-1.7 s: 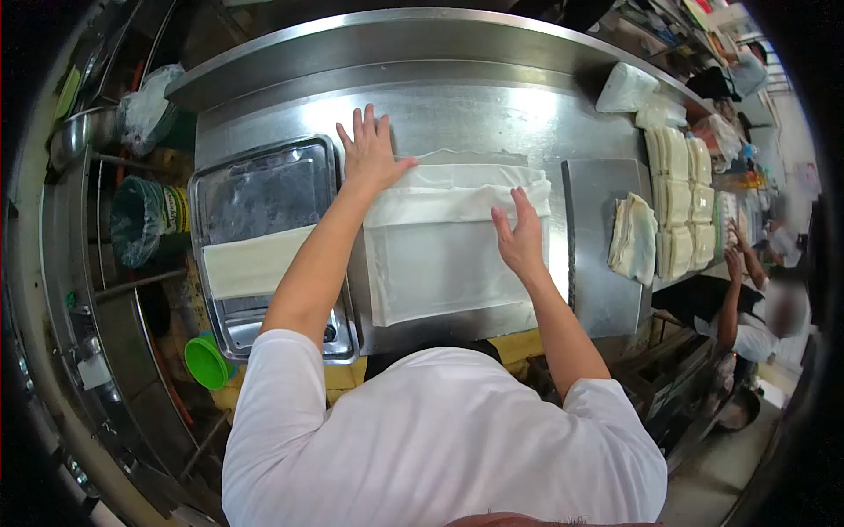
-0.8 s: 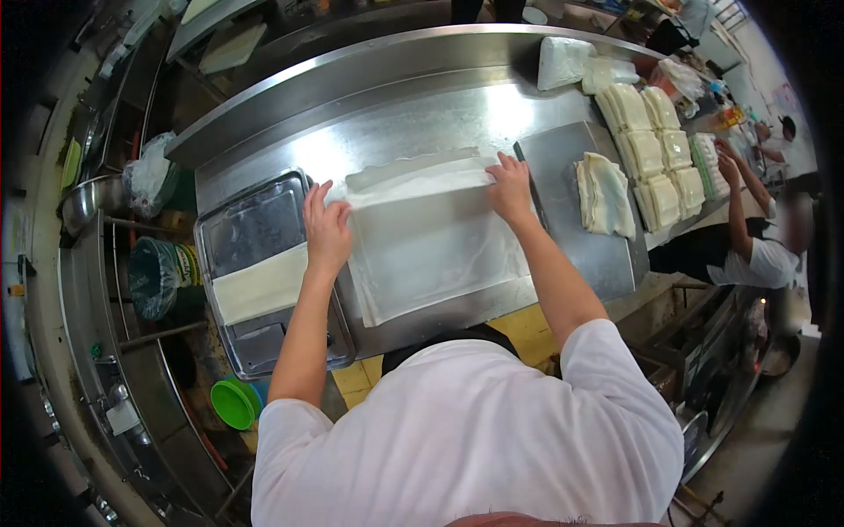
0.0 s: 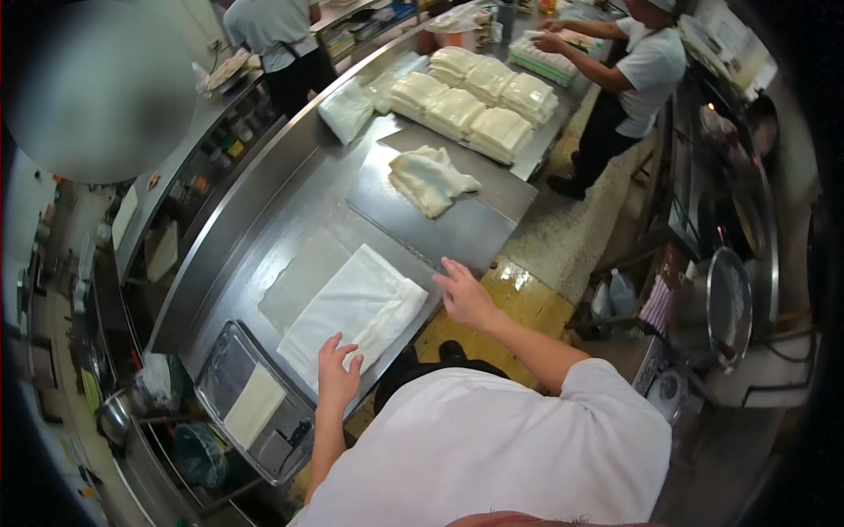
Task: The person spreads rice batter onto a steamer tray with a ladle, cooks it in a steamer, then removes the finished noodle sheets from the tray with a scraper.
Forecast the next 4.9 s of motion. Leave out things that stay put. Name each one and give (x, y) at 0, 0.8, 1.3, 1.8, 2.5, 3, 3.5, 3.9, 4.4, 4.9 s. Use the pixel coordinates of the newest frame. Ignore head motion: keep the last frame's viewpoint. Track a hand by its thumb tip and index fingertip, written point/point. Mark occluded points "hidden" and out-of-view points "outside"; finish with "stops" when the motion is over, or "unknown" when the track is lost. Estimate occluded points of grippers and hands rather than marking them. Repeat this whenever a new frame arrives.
left hand: (360, 359)/(355, 348) (394, 398)/(398, 388) (439, 463)/(446, 454) outside outside outside outside outside outside unknown
right hand: (447, 294)/(437, 277) (483, 424)/(498, 405) (487, 498)/(508, 487) outside outside outside outside outside outside unknown

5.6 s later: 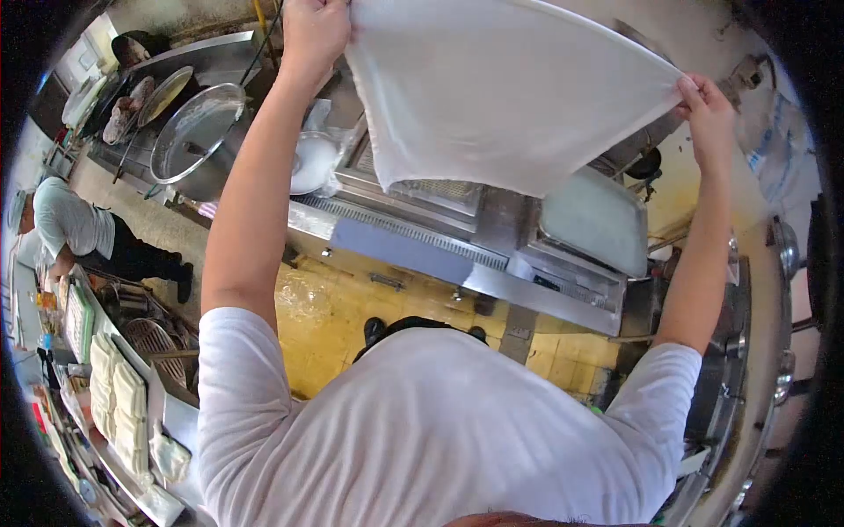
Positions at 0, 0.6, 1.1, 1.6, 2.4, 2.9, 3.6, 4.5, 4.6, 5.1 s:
white steaming cloth: (494, 95) (395, 106) (394, 190) (407, 176) (426, 167) (415, 156) (421, 153) (417, 148) (415, 137) (414, 133)
left hand: outside (236, 11)/(242, 10) (323, 140)/(322, 142) (361, 113)/(359, 112) (384, 88)/(382, 88) (373, 83)/(374, 80) (379, 97)/(388, 89) (352, 167)/(360, 159) (353, 164)/(361, 155) (350, 174)/(354, 166)
right hand: (682, 78)/(676, 75) (601, 39)/(598, 40) (486, 180)/(485, 182) (492, 152)/(495, 157) (505, 129)/(512, 131) (459, 122)/(467, 126) (373, 112)/(374, 113) (467, 199)/(464, 199) (502, 193)/(498, 193) (530, 151)/(539, 154)

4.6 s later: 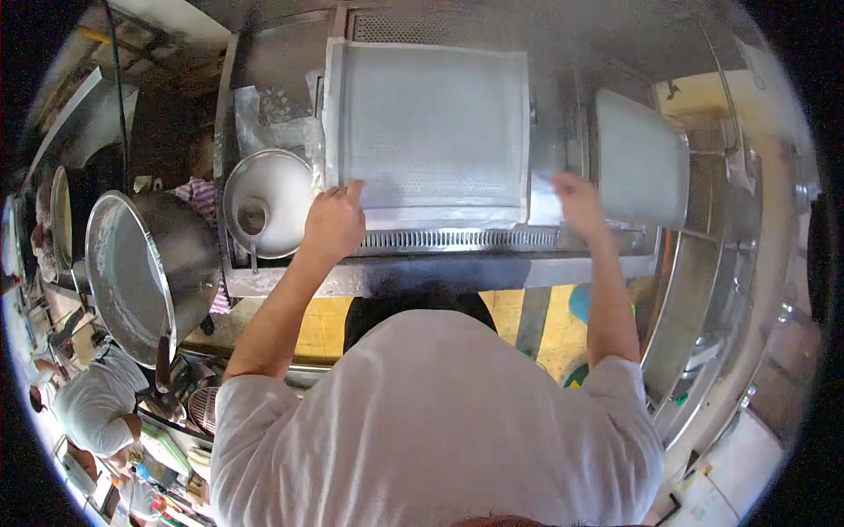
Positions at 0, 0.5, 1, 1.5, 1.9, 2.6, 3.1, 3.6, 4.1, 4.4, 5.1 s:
long wooden-handled ladle: (164, 345) (164, 345) (164, 345) (164, 345) (164, 345) (164, 345) (164, 345) (164, 345) (158, 359) (127, 302) (165, 318)
left hand: (353, 213)/(357, 192) (360, 238)/(358, 220) (342, 291)/(333, 275) (311, 306)/(302, 292) (298, 343)/(290, 331) (355, 338)/(348, 322) (377, 349)/(372, 334) (294, 396)/(280, 384) (195, 413)/(181, 405) (171, 384)/(157, 373) (169, 368)/(166, 361)
right hand: (562, 189)/(552, 182) (585, 112)/(591, 107) (505, 51)/(512, 25) (523, 184)/(547, 149) (359, 186)/(361, 186) (570, 180)/(565, 176) (606, 175)/(611, 169) (287, 307)/(246, 265) (156, 405)/(150, 406) (116, 353)/(107, 340) (164, 362)/(158, 349)

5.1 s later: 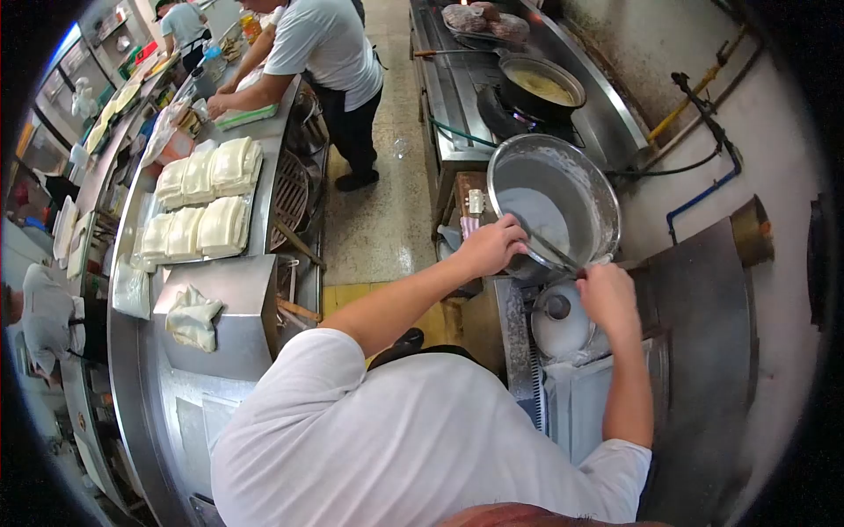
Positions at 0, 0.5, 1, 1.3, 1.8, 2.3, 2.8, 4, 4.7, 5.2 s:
long wooden-handled ladle: (554, 253) (576, 258) (577, 245) (561, 257) (572, 255) (577, 251) (569, 244) (571, 246) (583, 252) (563, 253)
right hand: (584, 284)/(590, 280) (606, 285)/(613, 283) (604, 278)/(607, 280) (587, 280)/(594, 278) (609, 282)/(613, 276) (607, 277)/(611, 277) (593, 278)/(595, 279) (599, 280)/(599, 281) (607, 274)/(613, 273) (594, 271)/(597, 285)

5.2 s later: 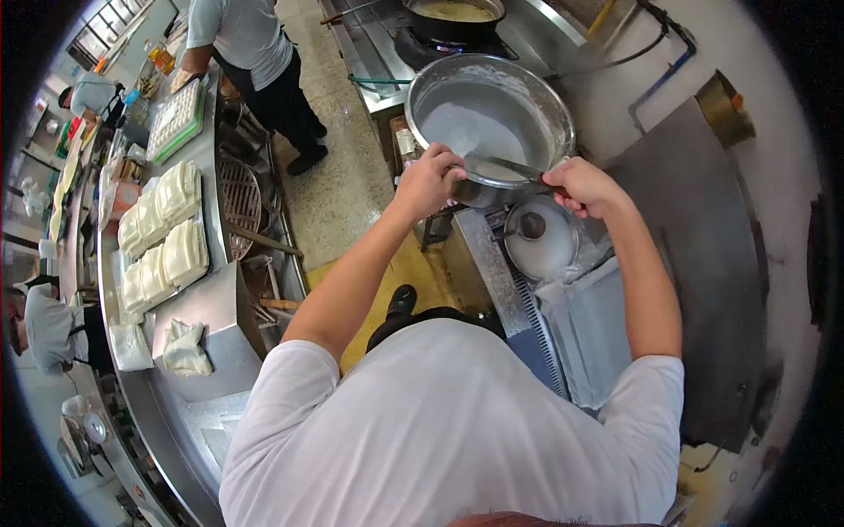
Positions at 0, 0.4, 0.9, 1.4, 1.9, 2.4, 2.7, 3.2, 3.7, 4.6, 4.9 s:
long wooden-handled ladle: (512, 167) (551, 170) (589, 189) (575, 127) (512, 66) (448, 40) (422, 44) (406, 44) (427, 41) (462, 140) (461, 141)
small metal measuring scoop: (530, 225) (530, 225) (530, 225) (530, 225) (537, 165) (541, 84) (491, 118) (479, 143) (490, 134) (648, 305) (643, 337)
left hand: (461, 172)/(460, 165) (461, 171)/(459, 163) (582, 227)/(596, 219) (570, 154)/(577, 153) (519, 83)/(522, 75) (456, 60)/(457, 53) (437, 73)/(436, 69) (428, 74)/(426, 72) (434, 71)/(434, 67) (429, 114)/(406, 107) (424, 156)/(406, 153)
right hand: (547, 177)/(554, 192) (569, 204)/(565, 216) (621, 258)/(610, 232) (513, 241)/(520, 248) (535, 244)/(530, 241) (558, 113)/(557, 115) (506, 132)/(506, 134) (492, 152)/(493, 155) (516, 153)/(525, 157) (639, 326)/(640, 334) (631, 351)/(630, 356)

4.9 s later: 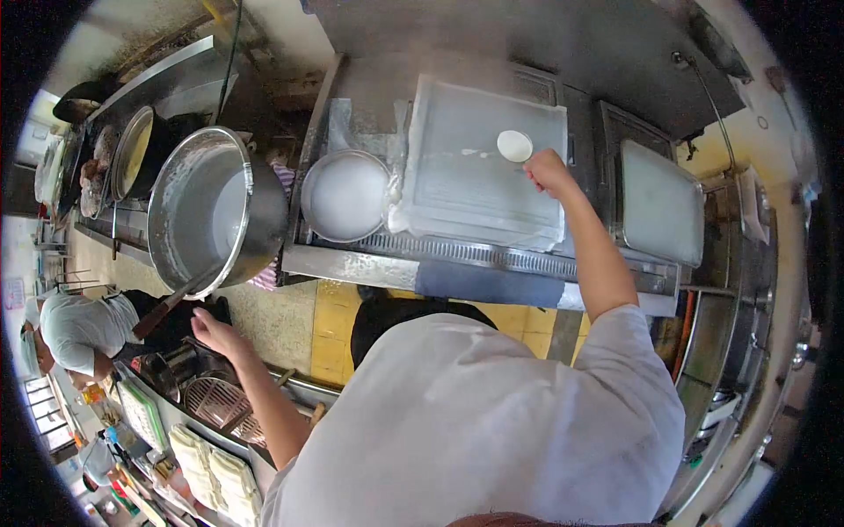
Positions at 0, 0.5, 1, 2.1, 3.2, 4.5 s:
small metal measuring scoop: (514, 146) (522, 164) (529, 151) (571, 170) (544, 168) (306, 274)
left hand: (195, 307)/(197, 307) (319, 281)/(309, 270) (321, 281)/(317, 273) (497, 142)/(468, 118) (354, 228)/(349, 222) (275, 515)/(285, 525)
right hand: (523, 166)/(527, 172) (531, 184)/(533, 193) (538, 173)/(539, 175) (570, 223)/(567, 200) (562, 211)/(554, 191) (300, 329)/(295, 321)

